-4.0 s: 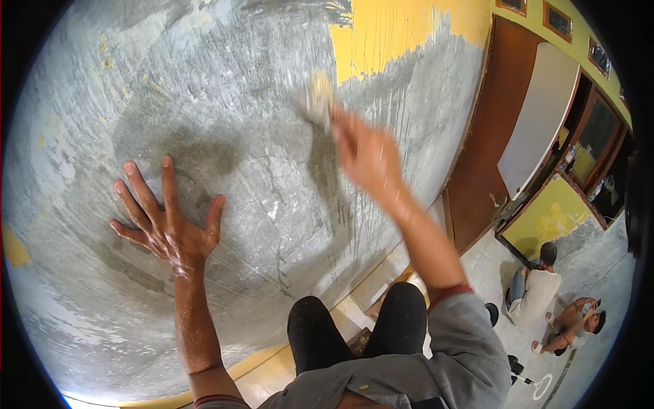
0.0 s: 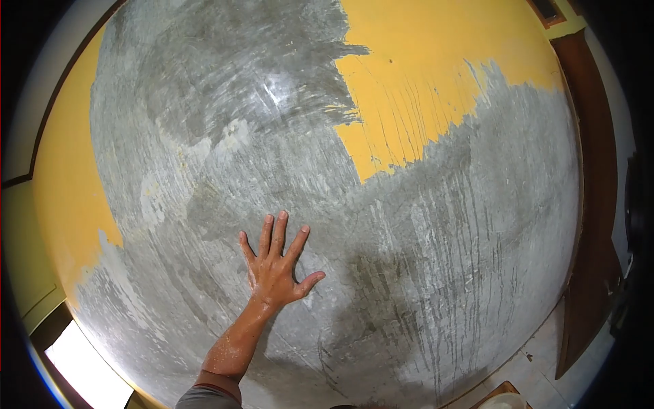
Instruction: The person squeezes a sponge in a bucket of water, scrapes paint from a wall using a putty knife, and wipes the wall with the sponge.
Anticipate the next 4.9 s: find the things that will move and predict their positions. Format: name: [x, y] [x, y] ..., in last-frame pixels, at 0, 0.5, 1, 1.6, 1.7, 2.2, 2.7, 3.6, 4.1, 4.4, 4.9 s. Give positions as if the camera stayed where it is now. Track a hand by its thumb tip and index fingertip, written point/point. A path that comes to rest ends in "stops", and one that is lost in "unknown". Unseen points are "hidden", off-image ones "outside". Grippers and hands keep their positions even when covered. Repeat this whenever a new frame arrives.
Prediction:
metal putty knife: hidden hidden hidden [372, 227] [369, 198] [363, 198] [361, 214] [347, 187] [348, 175] [341, 162] [337, 154]

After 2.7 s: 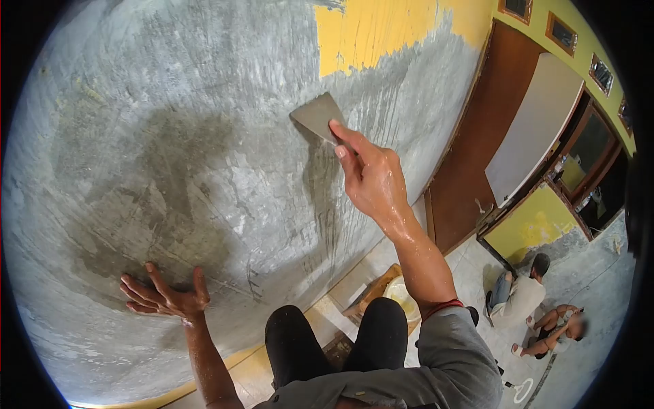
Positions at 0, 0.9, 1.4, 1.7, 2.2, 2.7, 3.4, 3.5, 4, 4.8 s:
metal putty knife: [322, 120] [317, 87] [321, 72] [320, 54] [315, 42] [328, 49] [326, 103] [325, 86] [330, 95] [323, 29]
right hand: [342, 144]/[337, 123] [333, 106]/[332, 81] [344, 97]/[340, 78] [338, 80]/[338, 60] [334, 77]/[332, 56] [344, 93]/[343, 71] [342, 125]/[341, 101] [340, 117]/[341, 93] [345, 112]/[346, 90] [343, 73]/[346, 58]

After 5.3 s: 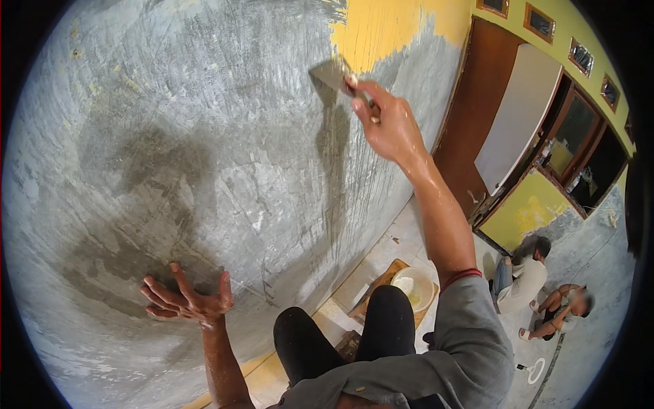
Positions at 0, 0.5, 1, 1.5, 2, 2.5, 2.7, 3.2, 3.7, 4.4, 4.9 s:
metal putty knife: [334, 75] [333, 65] [329, 45] [341, 63] [329, 20] outside [356, 19] [355, 14] outside [398, 168] [401, 221]
right hand: [354, 93]/[354, 81] [355, 93]/[355, 80] [353, 78]/[350, 64] [353, 94]/[353, 82] [351, 52]/[346, 42] outside [374, 33]/[370, 22] [374, 35]/[371, 22] outside outside [405, 235]/[404, 226]

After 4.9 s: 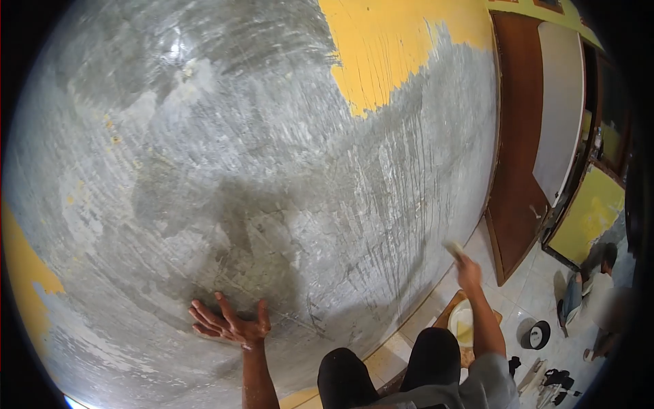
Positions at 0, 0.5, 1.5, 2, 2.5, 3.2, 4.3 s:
metal putty knife: [455, 251] [470, 323] hidden hidden hidden hidden hidden
yellow sponge: [463, 330] [463, 330] hidden hidden hidden [468, 327] [466, 312]
right hand: [460, 265]/[458, 256] [477, 329]/[479, 327] [463, 318]/[465, 318] unknown

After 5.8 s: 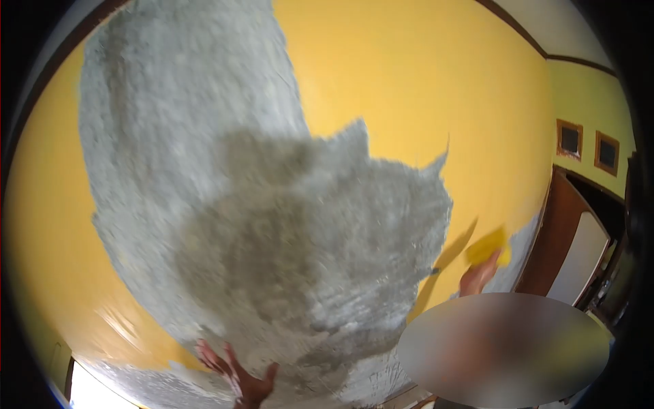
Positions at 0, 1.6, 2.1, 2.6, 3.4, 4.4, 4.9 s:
yellow sponge: [488, 248] [317, 40] [139, 72] [260, 140] [418, 243] [395, 263] [416, 244]
right hand: [499, 247]/[493, 238] [282, 50]/[300, 15] [145, 106]/[120, 90] [466, 30]/[459, 24] [408, 238]/[428, 215] [373, 266]/[407, 264] [409, 247]/[431, 236]

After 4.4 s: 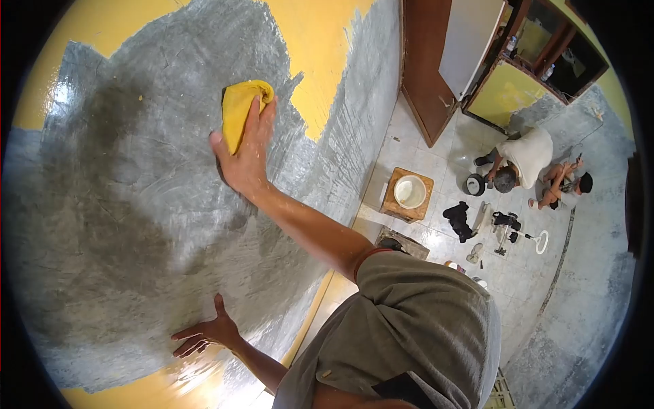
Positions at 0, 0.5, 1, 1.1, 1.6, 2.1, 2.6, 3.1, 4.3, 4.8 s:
yellow sponge: [243, 110] [251, 73] [339, 13] outside outside outside outside hidden outside hidden
left hand: [217, 295]/[173, 342] [219, 294]/[173, 338] [221, 293]/[173, 341] [219, 292]/[172, 341] [215, 295]/[173, 345] [213, 290]/[172, 346] [213, 288]/[172, 341] [211, 290]/[170, 339] [201, 280]/[169, 345] [200, 284]/[167, 347]
right hand: [223, 133]/[258, 100] [246, 82]/[263, 53] [320, 20]/[331, 20] outside unknown

